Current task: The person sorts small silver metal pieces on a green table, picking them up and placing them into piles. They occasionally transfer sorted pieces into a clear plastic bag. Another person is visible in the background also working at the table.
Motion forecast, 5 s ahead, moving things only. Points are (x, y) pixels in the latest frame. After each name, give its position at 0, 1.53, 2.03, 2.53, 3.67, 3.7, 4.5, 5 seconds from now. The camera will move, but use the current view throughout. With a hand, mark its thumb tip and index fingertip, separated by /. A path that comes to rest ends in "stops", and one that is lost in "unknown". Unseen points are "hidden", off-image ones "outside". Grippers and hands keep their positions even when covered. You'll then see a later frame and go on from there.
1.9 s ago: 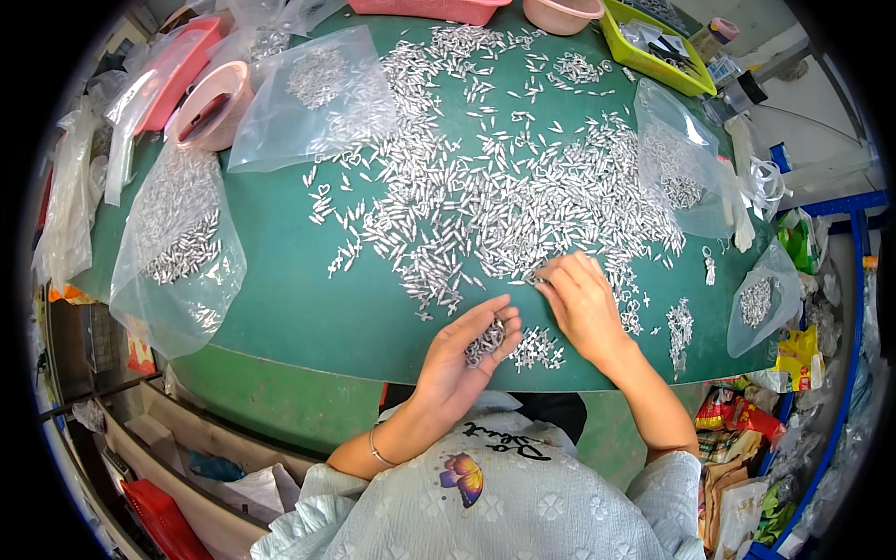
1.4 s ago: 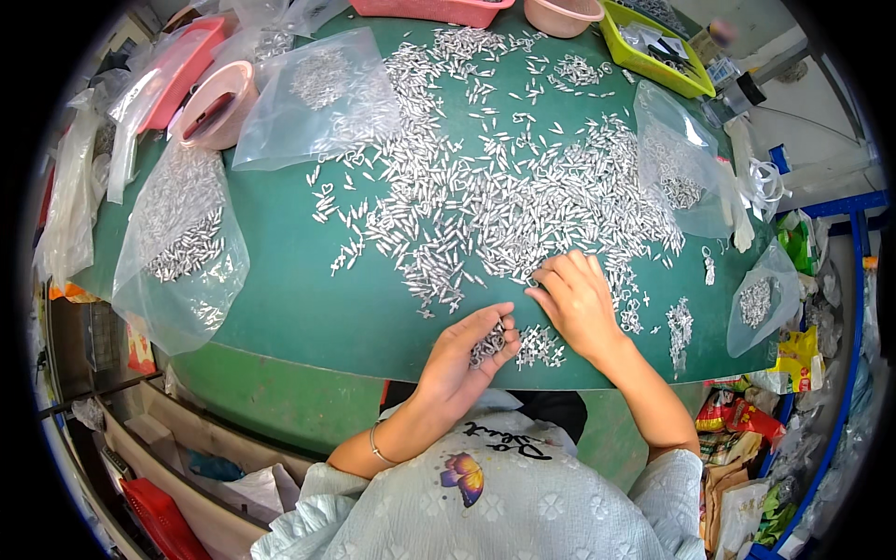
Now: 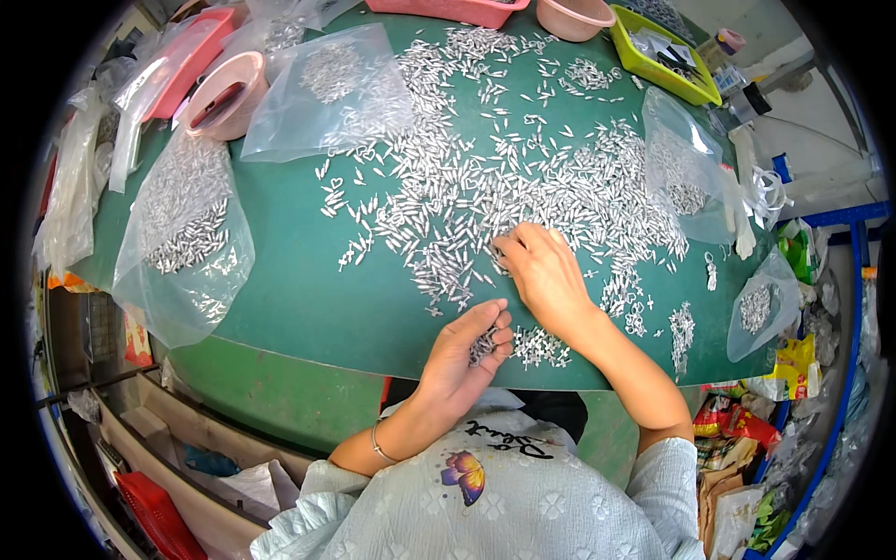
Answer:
handful of small silver pieces: (483, 344) (482, 347) (479, 335) (487, 338) (509, 330) (512, 328) (523, 320) (555, 307)
left hand: (491, 304)/(504, 304) (492, 307)/(504, 305) (477, 300)/(496, 294) (491, 311)/(506, 292) (520, 297)/(540, 287) (522, 294)/(544, 285) (540, 275)/(562, 293) (585, 276)/(598, 281)
right hand: (509, 263)/(501, 247) (539, 208)/(535, 200) (546, 249)/(545, 234) (578, 232)/(580, 217) (618, 216)/(619, 214) (619, 222)/(619, 220) (681, 318)/(672, 301) (684, 323)/(673, 305)

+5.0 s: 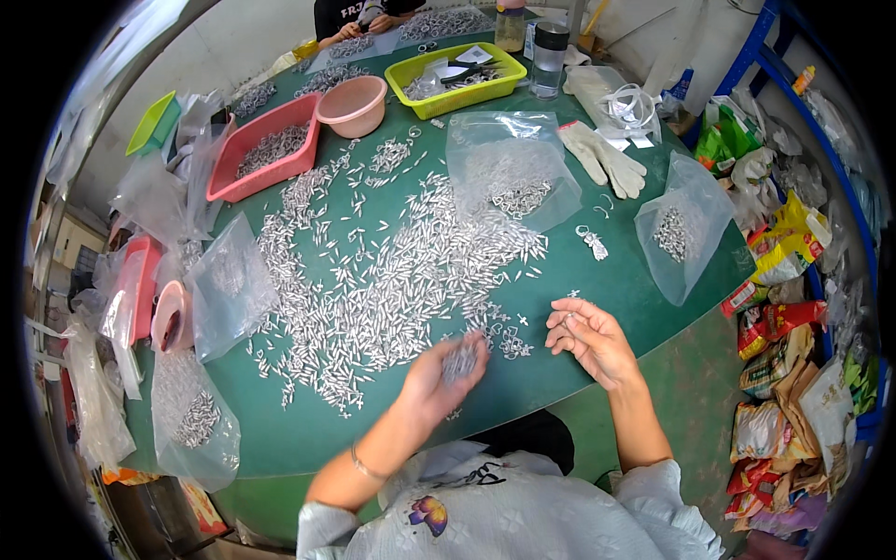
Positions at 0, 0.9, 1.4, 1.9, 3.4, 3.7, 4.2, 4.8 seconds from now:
handful of small silver pieces: (459, 363) (582, 320) (582, 320) (582, 320) (582, 320) (582, 320) (582, 320) (571, 326)
small pile of silver crosses: (435, 409) (435, 409) (435, 409) (435, 409) (421, 409) (464, 420) (524, 433) (574, 399)
left hand: (455, 331)/(473, 326) (524, 406)/(544, 402) (546, 451)/(564, 445) (543, 448)/(562, 442) (426, 421)/(471, 418) (438, 418)/(473, 412) (537, 411)/(560, 415) (572, 367)/(610, 372)
right hand: (570, 316)/(552, 306) (604, 300)/(591, 290) (603, 301)/(599, 291) (614, 297)/(614, 290) (436, 441)/(408, 413) (464, 473)/(436, 460) (587, 336)/(588, 292) (574, 331)/(560, 315)

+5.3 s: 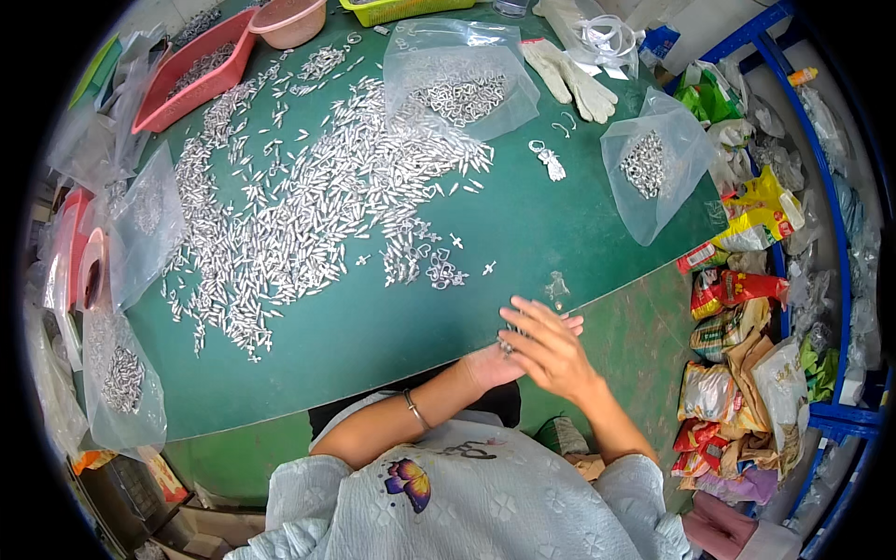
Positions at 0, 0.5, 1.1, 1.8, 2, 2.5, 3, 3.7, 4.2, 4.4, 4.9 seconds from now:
handful of small silver pieces: (510, 340) (489, 363) (222, 381) (170, 268) (172, 278) (179, 302) (178, 312) hidden hidden hidden hidden
clear plastic bag of silver pieces: (143, 224) (143, 224) (143, 224) (143, 224) (144, 220) (151, 219) (147, 217) (127, 209) (144, 227) stops
left hand: (535, 320)/(570, 313) (493, 338)/(514, 341) (208, 352)/(214, 340) (160, 257)/(164, 240) (162, 263)/(166, 245) (170, 291)/(171, 273) (167, 295)/(170, 277) (115, 225)/(127, 200) (324, 266)/(319, 224) (317, 280)/(319, 243) (467, 346)/(500, 353)
right hand: (512, 355)/(506, 333) (517, 371)/(511, 360) (308, 324)/(283, 290) (176, 209)/(184, 202) (169, 208)/(176, 205) (176, 267)/(158, 241) (160, 251)/(167, 238) (154, 253)/(157, 245) (492, 250)/(488, 232) (487, 266)/(472, 242) (487, 357)/(477, 345)

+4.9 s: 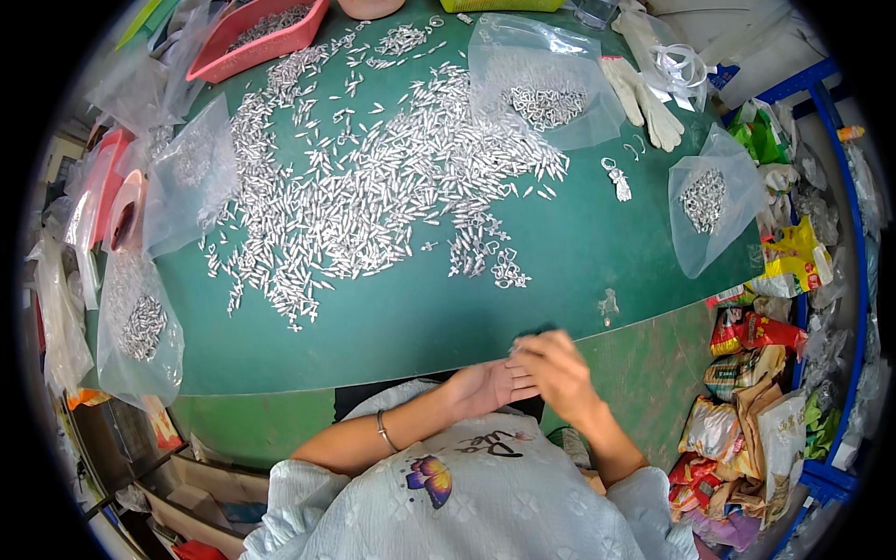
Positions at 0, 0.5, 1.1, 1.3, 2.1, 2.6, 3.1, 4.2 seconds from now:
cluster of silver heart charms: (508, 270) (508, 270) (508, 270) (508, 270) (530, 247) (561, 248) (567, 248) hidden
right hand: (530, 361)/(524, 348) (541, 287)/(547, 283) (577, 260)/(586, 240) (532, 323)/(536, 304) (544, 261)/(545, 246) (552, 252)/(556, 237) (510, 338)/(514, 330) (515, 246)/(521, 244)

